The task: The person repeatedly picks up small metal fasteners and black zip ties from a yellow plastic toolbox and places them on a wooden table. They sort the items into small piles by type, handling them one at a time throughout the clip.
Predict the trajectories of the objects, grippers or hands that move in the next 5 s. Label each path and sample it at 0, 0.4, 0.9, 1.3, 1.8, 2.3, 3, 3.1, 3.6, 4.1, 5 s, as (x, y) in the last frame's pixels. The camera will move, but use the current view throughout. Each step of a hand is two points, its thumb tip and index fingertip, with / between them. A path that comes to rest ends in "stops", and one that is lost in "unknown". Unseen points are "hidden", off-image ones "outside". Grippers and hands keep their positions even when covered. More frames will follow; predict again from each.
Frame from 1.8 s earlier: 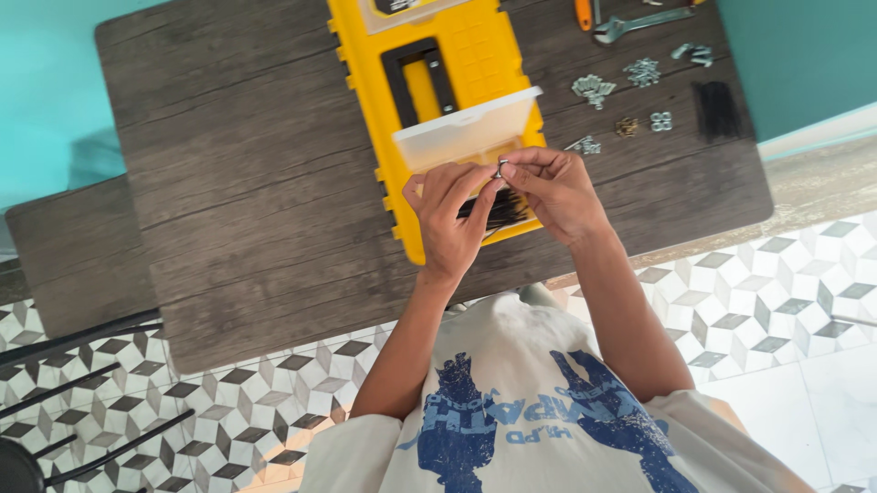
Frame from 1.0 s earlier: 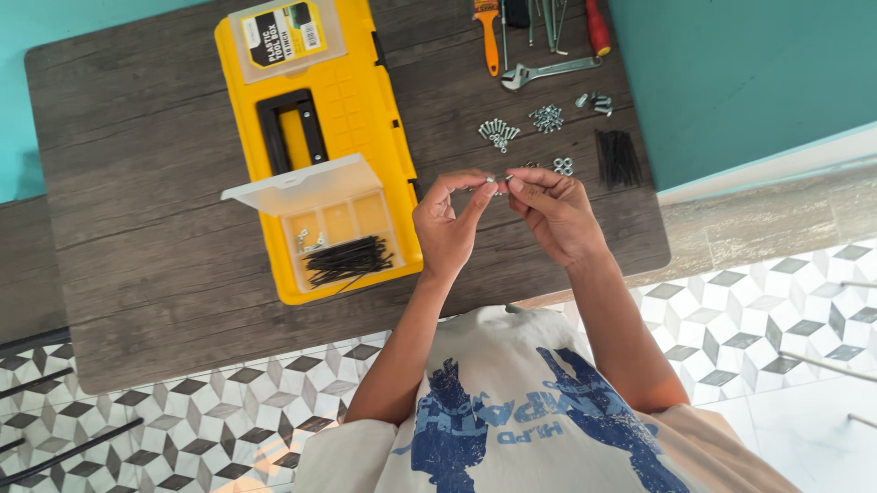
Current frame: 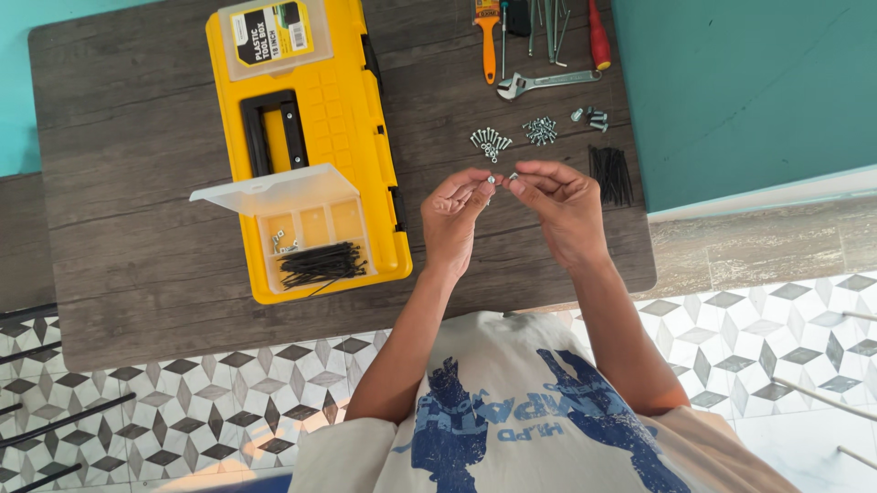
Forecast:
small silver nut: (491, 179) (495, 183) (465, 202) (461, 206) (459, 204) (459, 204) hidden hidden hidden hidden hidden
small silver screw: (513, 177) (512, 181) (481, 201) (478, 199) hidden hidden hidden hidden hidden hidden hidden
left hand: (490, 187)/(489, 173) (491, 195)/(489, 182) (464, 205)/(466, 201) (457, 212)/(459, 201) (463, 219)/(454, 205) (463, 222)/(455, 212) (328, 301)/(333, 289) (275, 294)/(278, 282) (206, 290)/(201, 269) (202, 290)/(201, 267) (289, 284)/(286, 273)
right hand: (519, 186)/(521, 167) (517, 191)/(518, 178) (484, 205)/(486, 198) (488, 202)/(483, 195) (491, 209)/(471, 190) (494, 218)/(488, 198) (354, 258)/(351, 245) (305, 273)/(299, 260) (221, 288)/(221, 266) (228, 281)/(230, 270) (323, 274)/(322, 257)

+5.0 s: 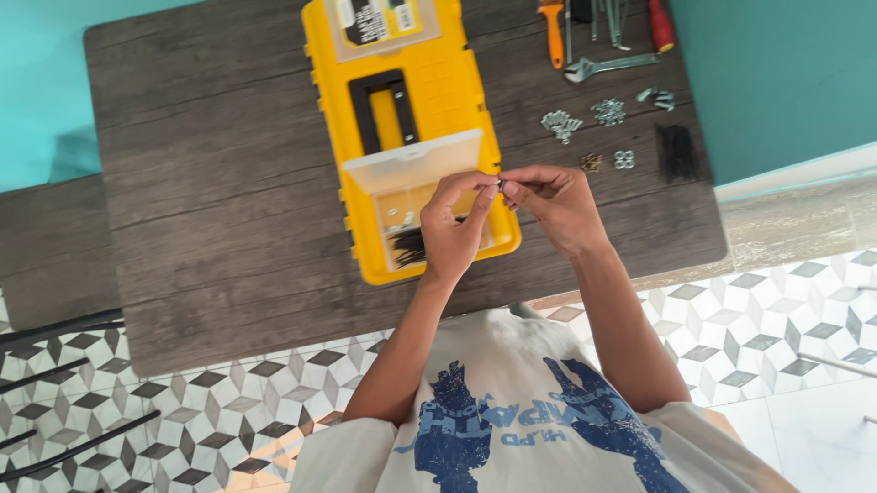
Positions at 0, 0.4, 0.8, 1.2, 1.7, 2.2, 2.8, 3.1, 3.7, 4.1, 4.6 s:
small silver nut: (496, 182) (585, 145) (623, 140) (631, 134) (641, 123) (648, 121) (578, 163) (566, 170) hidden hidden hidden
small silver screw: (502, 185) (600, 152) (650, 136) (658, 127) (675, 119) (675, 126) (583, 165) (573, 169) hidden hidden hidden
left hand: (493, 190)/(489, 181) (578, 156)/(575, 145) (620, 147)/(617, 139) (628, 144)/(624, 136) (638, 133)/(634, 124) (642, 130)/(641, 125) (576, 170)/(576, 161) (566, 175)/(568, 161) (567, 181)/(565, 159) (557, 244)/(562, 242) (373, 225)/(379, 209)
right hand: (509, 189)/(503, 176) (608, 156)/(602, 145) (653, 138)/(648, 131) (659, 131)/(654, 127) (685, 121)/(668, 129) (685, 128)/(672, 133) (589, 168)/(588, 162) (577, 169)/(576, 162) (579, 174)/(581, 153) (559, 179)/(558, 172) (407, 211)/(398, 201)

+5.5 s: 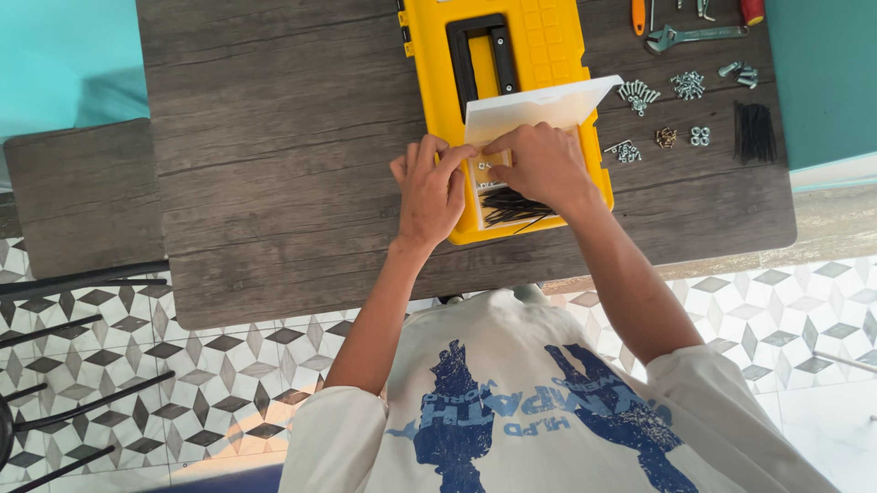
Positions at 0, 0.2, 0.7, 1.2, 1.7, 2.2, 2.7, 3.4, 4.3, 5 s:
small silver nut: hidden hidden hidden (620, 165) (751, 120) (719, 103) (640, 135) hidden hidden hidden
left hand: (459, 172)/(474, 156) (464, 174)/(476, 158) (493, 173)/(493, 160) (625, 169)/(627, 155) (761, 116)/(758, 106) (718, 110)/(714, 102) (629, 162)/(625, 143) (681, 154)/(690, 142) (492, 172)/(492, 161) (550, 155)/(544, 147)
right hand: (493, 176)/(488, 153) (483, 177)/(481, 162) (496, 180)/(500, 171) (626, 173)/(621, 159) (746, 131)/(740, 115) (728, 110)/(717, 107) (645, 135)/(643, 132) (660, 121)/(656, 117) (502, 168)/(500, 157) (555, 154)/(552, 145)

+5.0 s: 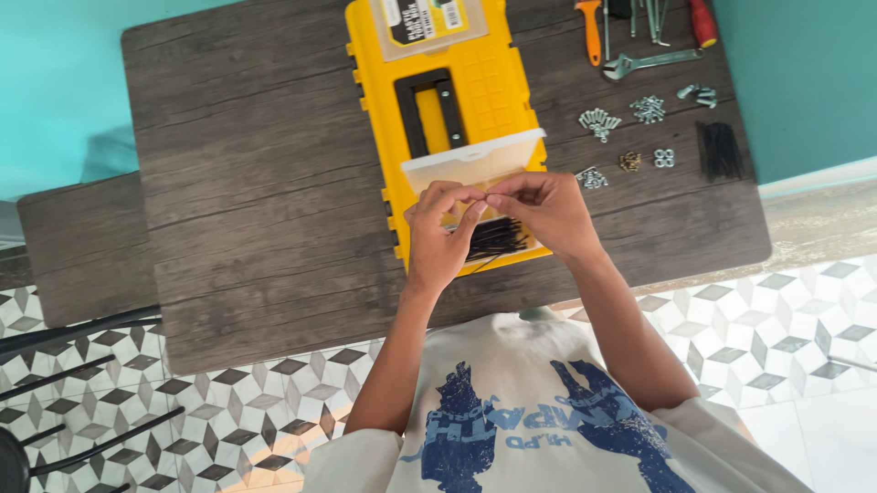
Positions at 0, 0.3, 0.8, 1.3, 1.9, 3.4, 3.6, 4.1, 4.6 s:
small silver nut: (485, 197) (557, 179) (670, 143) (703, 129) (706, 125) hidden hidden hidden hidden
left hand: (485, 205)/(479, 198) (558, 184)/(551, 173) (674, 147)/(671, 135) (701, 131)/(698, 135) (707, 130)/(703, 131) (624, 204)/(618, 184) (591, 214)/(586, 189) (441, 228)/(439, 221) (457, 219)/(450, 218)
right hand: (494, 201)/(492, 193) (563, 188)/(558, 175) (673, 155)/(669, 135) (710, 138)/(709, 124) (713, 129)/(705, 121) (629, 162)/(624, 158) (599, 171)/(593, 166) (453, 220)/(453, 211) (467, 218)/(473, 208)

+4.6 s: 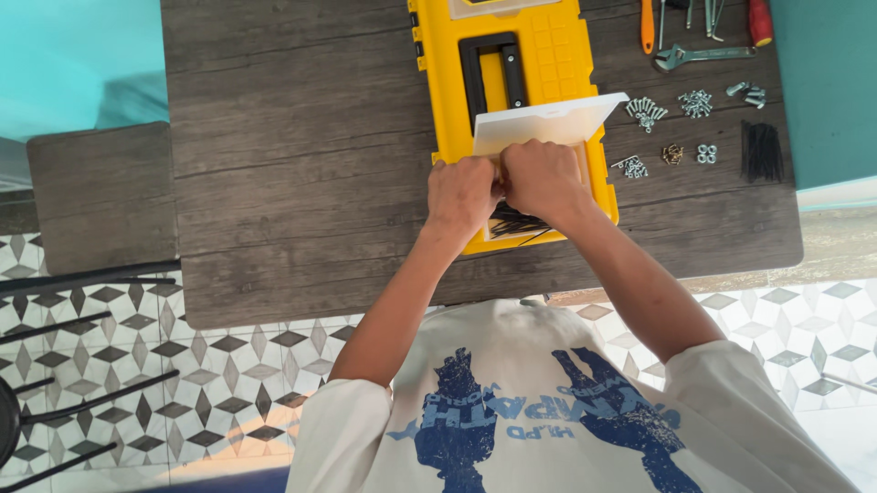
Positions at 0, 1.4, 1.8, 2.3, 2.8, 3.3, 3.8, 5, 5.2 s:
small silver nut: hidden hidden (746, 139) (750, 139) (750, 136) (761, 132) (730, 131) hidden hidden
small silver screw: hidden hidden (752, 138) (761, 139) (779, 133) (819, 119) (752, 127) hidden hidden
left hand: (499, 189)/(492, 188) (682, 169)/(680, 153) (748, 148)/(746, 136) (752, 147)/(746, 137) (749, 140)/(744, 140) (760, 141)/(755, 136) (733, 140)/(725, 137) (620, 188)/(615, 176) (634, 197)/(629, 186)
right hand: (509, 190)/(516, 180) (688, 159)/(681, 162) (759, 148)/(756, 136) (764, 147)/(762, 131) (789, 138)/(780, 133) (830, 122)/(812, 132) (763, 131)/(753, 126) (653, 184)/(652, 167) (656, 186)/(658, 165)

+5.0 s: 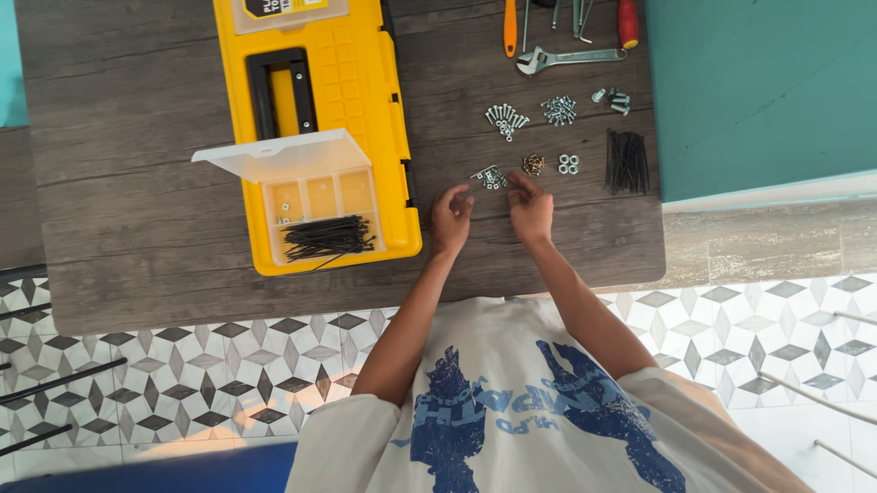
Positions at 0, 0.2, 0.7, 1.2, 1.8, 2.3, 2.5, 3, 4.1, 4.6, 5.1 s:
small silver nut: hidden hidden hidden hidden hidden (217, 224) (227, 225) (227, 225) (547, 161) (578, 137) (538, 157)
left hand: (472, 200)/(467, 188) (476, 214)/(472, 201) (373, 278)/(377, 268) (223, 257)/(227, 253) (218, 255)/(228, 251) (208, 236)/(212, 214) (216, 236)/(221, 221) (227, 238)/(223, 219) (544, 171)/(549, 156) (577, 146)/(570, 135) (535, 169)/(535, 152)
right hand: (512, 192)/(513, 174) (508, 197)/(510, 174) (399, 212)/(397, 203) (241, 248)/(244, 244) (250, 253)/(241, 251) (239, 239)/(233, 214) (247, 238)/(242, 215) (253, 230)/(250, 214) (556, 168)/(567, 161) (584, 155)/(584, 134) (544, 161)/(541, 155)

